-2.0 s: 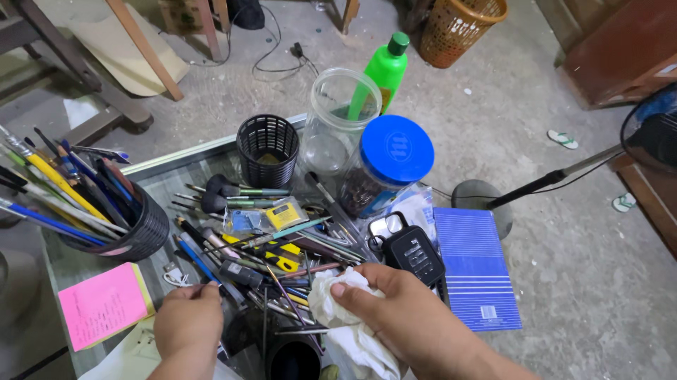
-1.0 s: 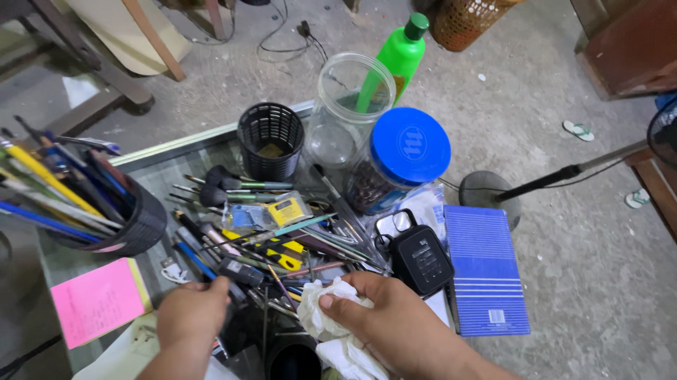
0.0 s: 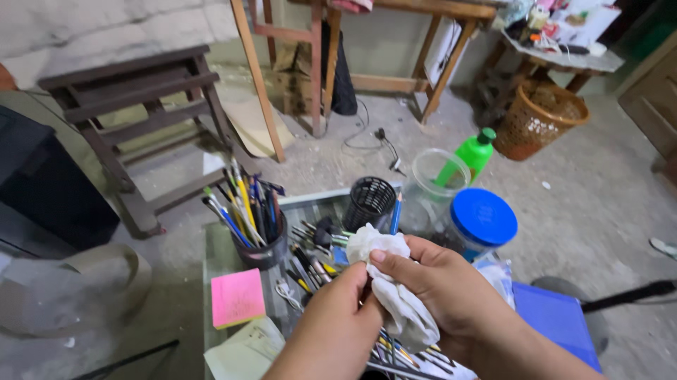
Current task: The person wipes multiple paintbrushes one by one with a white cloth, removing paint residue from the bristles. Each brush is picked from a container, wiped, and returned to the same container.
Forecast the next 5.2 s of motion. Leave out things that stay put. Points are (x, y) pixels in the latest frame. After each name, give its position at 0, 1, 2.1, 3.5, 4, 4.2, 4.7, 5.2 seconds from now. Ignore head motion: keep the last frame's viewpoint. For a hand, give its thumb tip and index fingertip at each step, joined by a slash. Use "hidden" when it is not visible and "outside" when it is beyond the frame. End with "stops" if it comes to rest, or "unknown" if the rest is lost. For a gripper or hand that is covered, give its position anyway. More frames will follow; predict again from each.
white cloth: (391, 280) (411, 213) (381, 205) (397, 210) (414, 200) (417, 189) (411, 200) (423, 243)
blue pencil: (394, 227) (395, 207) (378, 177) (394, 176) (403, 207) (408, 200) (418, 174) (426, 227)
left hand: (379, 287)/(384, 276) (393, 229)/(405, 255) (374, 221)/(385, 236) (391, 229)/(390, 236) (393, 232)/(408, 254) (404, 228)/(410, 253) (403, 224)/(415, 254) (417, 269)/(409, 288)
right hand: (379, 254)/(366, 258) (402, 168)/(379, 196) (369, 191)/(363, 185) (396, 197)/(383, 186) (419, 181)/(403, 178) (422, 167)/(409, 167) (421, 160)/(392, 183) (427, 204)/(407, 217)

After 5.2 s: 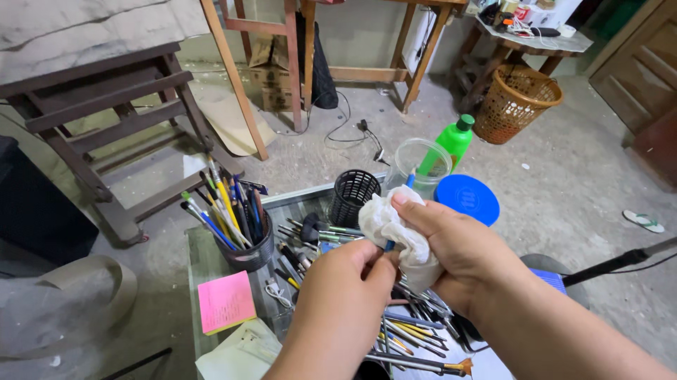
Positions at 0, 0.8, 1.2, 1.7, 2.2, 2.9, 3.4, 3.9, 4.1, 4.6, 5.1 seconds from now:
white cloth: (399, 232) (420, 255) (421, 260) (423, 265) (425, 266) (409, 266) (396, 288) (405, 266) (406, 266) (407, 269) (409, 252)
blue pencil: (399, 216) (424, 246) (421, 243) (414, 226) (416, 218) (392, 223) (377, 226) (392, 206) (394, 205) (392, 209) (388, 198)
left hand: (393, 259)/(388, 278) (408, 275)/(422, 305) (390, 209)/(393, 226) (415, 202)/(414, 215) (408, 193)/(416, 211) (389, 205)/(397, 215) (366, 202)/(378, 212) (387, 187)/(400, 204) (383, 181)/(402, 198) (390, 192)/(402, 207) (380, 184)/(400, 191)
right hand: (400, 193)/(382, 208) (430, 225)/(408, 232) (417, 229)/(406, 234) (413, 235)/(401, 238) (419, 227)/(399, 230) (400, 229)/(385, 238) (391, 249)/(372, 259) (398, 225)/(387, 240) (404, 219)/(390, 233) (406, 229)/(387, 239) (406, 213)/(390, 223)

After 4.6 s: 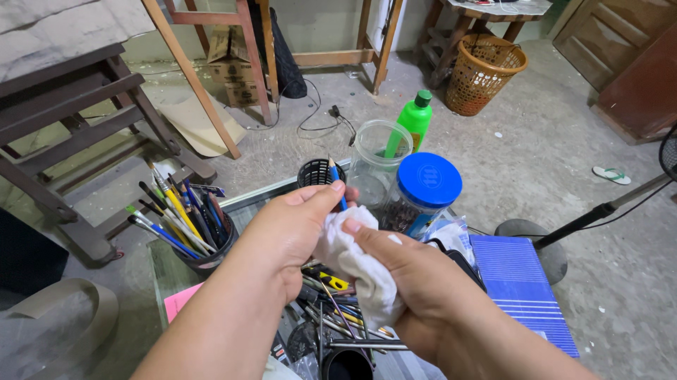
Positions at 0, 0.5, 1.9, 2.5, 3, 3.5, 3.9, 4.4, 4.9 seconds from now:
white cloth: (360, 262) (361, 243) (362, 233) (338, 278) (335, 286) (349, 283) (376, 245) (378, 204) (392, 203)
blue pencil: (343, 201) (338, 189) (340, 180) (310, 199) (294, 203) (310, 196) (289, 181) (366, 200) (361, 231)
left hand: (340, 183)/(355, 197) (330, 176)/(352, 181) (336, 173)/(345, 181) (295, 169)/(302, 172) (269, 174)/(284, 176) (299, 167)/(298, 183) (282, 175)/(302, 170) (361, 215)/(382, 225) (367, 215)/(375, 232)
right hand: (354, 221)/(339, 232) (355, 204)/(341, 216) (352, 188)/(339, 202) (326, 232)/(306, 244) (331, 241)/(304, 253) (347, 234)/(324, 252) (380, 206)/(364, 212) (379, 174)/(370, 175) (383, 168)/(367, 182)

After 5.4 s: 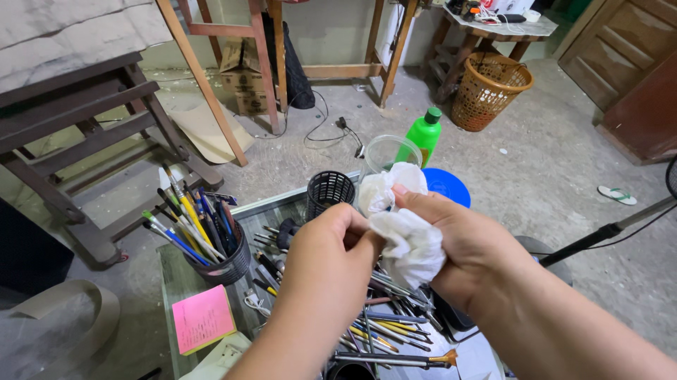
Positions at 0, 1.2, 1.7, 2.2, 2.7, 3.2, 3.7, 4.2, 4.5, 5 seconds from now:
white cloth: (402, 224) (387, 233) (393, 264) (361, 299) (317, 300) (283, 295) (285, 284) (294, 282) (324, 263) (383, 220)
blue pencil: hidden hidden (370, 247) (304, 201) (178, 207) (188, 252) (200, 244) (207, 227) stops
left hand: (381, 235)/(372, 242) (373, 217)/(372, 226) (358, 177)/(372, 186) (286, 174)/(287, 182) (140, 201)/(143, 204) (179, 241)/(176, 246) (193, 216)/(191, 218) (198, 206)/(187, 199) (269, 229)/(267, 258) (358, 244)/(361, 240)
right hand: (400, 184)/(384, 188) (386, 191)/(374, 192) (383, 218)/(364, 221) (346, 247)/(324, 264) (302, 263)/(291, 271) (271, 260)/(258, 273) (277, 252)/(263, 259) (285, 248)/(269, 255) (324, 228)/(308, 237) (414, 185)/(392, 182)

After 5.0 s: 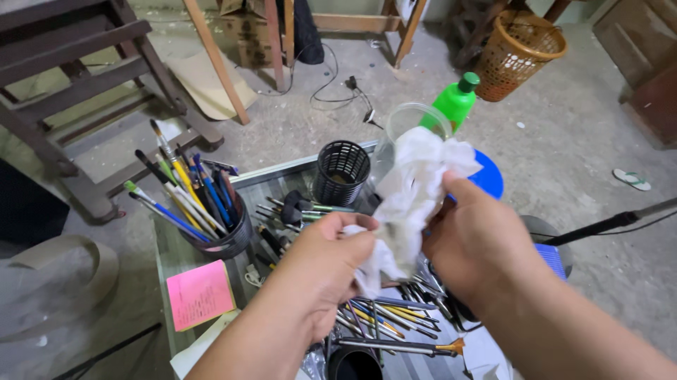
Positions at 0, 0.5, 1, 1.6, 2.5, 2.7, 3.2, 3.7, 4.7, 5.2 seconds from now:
white cloth: (407, 206) (407, 136) (361, 156) (427, 227) (462, 298) (460, 298) (475, 304) (450, 274) (332, 201) (344, 164)
thin purple paintbrush: hidden hidden hidden hidden (340, 313) (344, 317) (341, 304) (321, 243) (306, 153) (350, 145)
left hand: (377, 231)/(379, 225) (350, 205)/(343, 166) (379, 173)/(346, 144) (422, 232)/(429, 224) (342, 310)/(334, 314) (340, 329)/(331, 334) (351, 313)/(340, 320) (335, 255)/(324, 261) (306, 184)/(333, 191) (338, 198)/(338, 201)
right hand: (448, 169)/(420, 162) (472, 145)/(469, 148) (422, 176)/(422, 167) (457, 209)/(422, 205) (474, 281)/(457, 270) (470, 277)/(452, 267) (489, 276)/(466, 271) (463, 256)/(446, 256) (358, 205)/(312, 147) (393, 134)/(338, 138)

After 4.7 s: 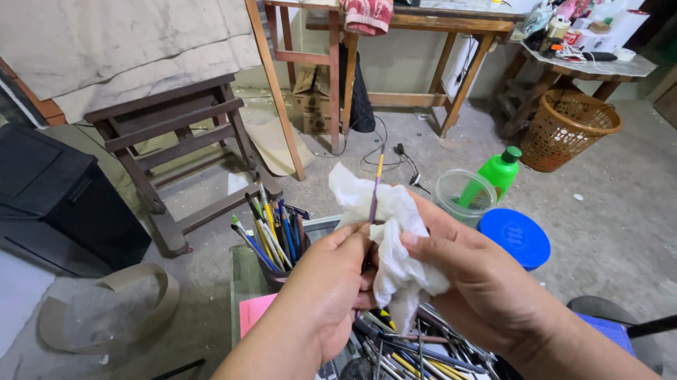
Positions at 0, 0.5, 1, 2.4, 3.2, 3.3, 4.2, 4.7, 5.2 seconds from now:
white cloth: (394, 241) (401, 216) (428, 214) (426, 246) (428, 276) (432, 277) (394, 311) (383, 316) (388, 316)
thin purple paintbrush: (373, 206) (405, 202) hidden (451, 196) (418, 216) (419, 216) (378, 230) (370, 232) (383, 231)
left hand: (369, 230)/(390, 237) (393, 243)/(392, 246) (432, 243)/(427, 268) (410, 244)/(376, 230) (422, 207)/(446, 222) (418, 212)/(443, 223) (373, 198)/(392, 203) (366, 195)/(383, 201) (380, 201)/(382, 216)
right hand: (414, 244)/(379, 202) (439, 196)/(396, 197) (439, 210)/(419, 203) (445, 226)/(420, 222) (427, 246)/(403, 242) (425, 244)/(401, 240) (402, 288)/(377, 285) (402, 294)/(373, 291) (411, 296)/(383, 288)

